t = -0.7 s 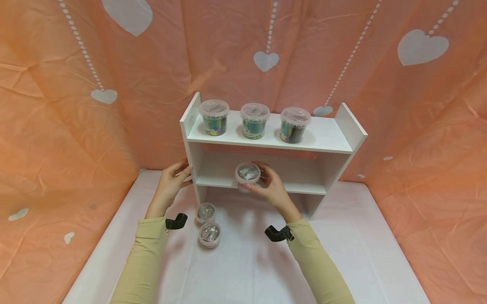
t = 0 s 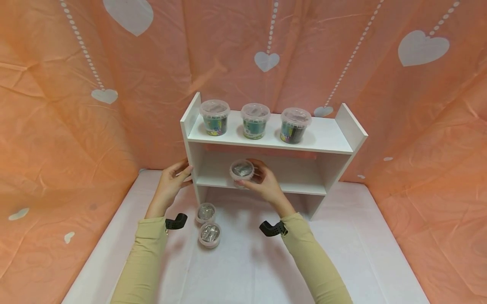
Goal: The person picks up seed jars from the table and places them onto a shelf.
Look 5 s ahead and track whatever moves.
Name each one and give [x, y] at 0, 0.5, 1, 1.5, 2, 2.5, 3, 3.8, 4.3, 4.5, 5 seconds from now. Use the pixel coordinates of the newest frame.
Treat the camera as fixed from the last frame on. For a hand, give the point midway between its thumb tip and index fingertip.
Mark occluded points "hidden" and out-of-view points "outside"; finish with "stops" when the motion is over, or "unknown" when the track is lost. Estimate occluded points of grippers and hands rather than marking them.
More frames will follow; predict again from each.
small clear seed jar with red label: [242, 173] [233, 170] [228, 169] [226, 168] stops
right hand: [241, 171] [232, 168] [228, 167] [226, 167] [223, 165] [222, 165] [222, 165] [231, 168] [237, 170] [240, 173] [241, 179]

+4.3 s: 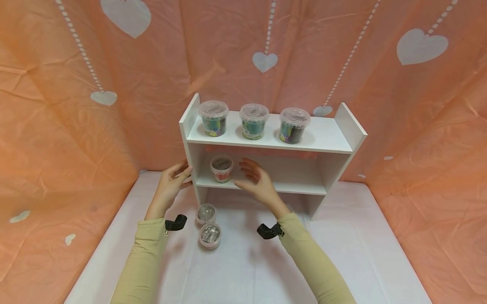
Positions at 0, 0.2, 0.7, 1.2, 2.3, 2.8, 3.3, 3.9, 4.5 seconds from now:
right hand: [237, 171] [239, 173] [241, 180] [240, 191] [223, 221] [219, 229] [218, 234] [214, 236] [212, 235]

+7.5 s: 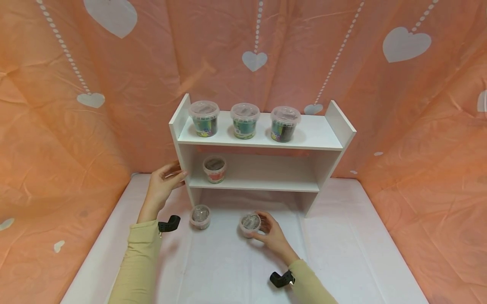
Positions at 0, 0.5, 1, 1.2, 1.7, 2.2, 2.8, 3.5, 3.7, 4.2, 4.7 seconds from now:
small clear seed jar with red label: [250, 225] [258, 222] [265, 216] [266, 215] [263, 211] [262, 203] [260, 191] [253, 175] [251, 172] [250, 170] [249, 169]
right hand: [249, 224] [258, 223] [264, 218] [266, 216] [263, 211] [262, 202] [260, 190] [253, 173] [252, 170] [251, 165] [250, 165]

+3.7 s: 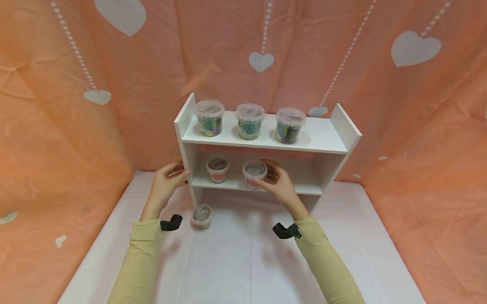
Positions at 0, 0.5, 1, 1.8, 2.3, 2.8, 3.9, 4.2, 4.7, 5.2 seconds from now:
right hand: [255, 171] [255, 166] [254, 166] [251, 166] [250, 166] [255, 169] [261, 186] [256, 191] [243, 198] [231, 205]

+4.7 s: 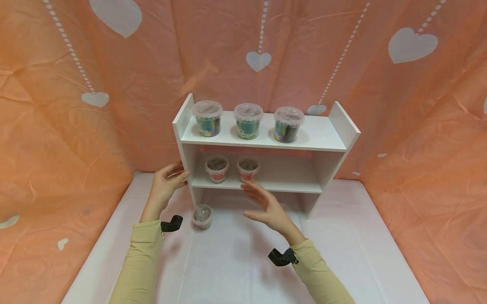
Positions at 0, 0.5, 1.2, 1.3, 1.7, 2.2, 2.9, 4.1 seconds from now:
right hand: [242, 198] [231, 205] [223, 209] [223, 210] [219, 211] [214, 214] [210, 215] [203, 215]

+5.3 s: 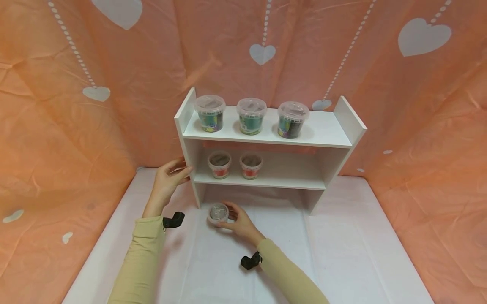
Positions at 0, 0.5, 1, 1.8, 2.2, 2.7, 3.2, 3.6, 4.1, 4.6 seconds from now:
small clear seed jar with bluish label: [218, 215] [231, 217] [247, 216] [270, 210] [275, 207] [279, 203] [285, 193] [288, 185] [284, 179] [285, 173]
right hand: [217, 214] [229, 216] [245, 216] [269, 210] [274, 206] [278, 203] [285, 193] [287, 183] [284, 176] [285, 169]

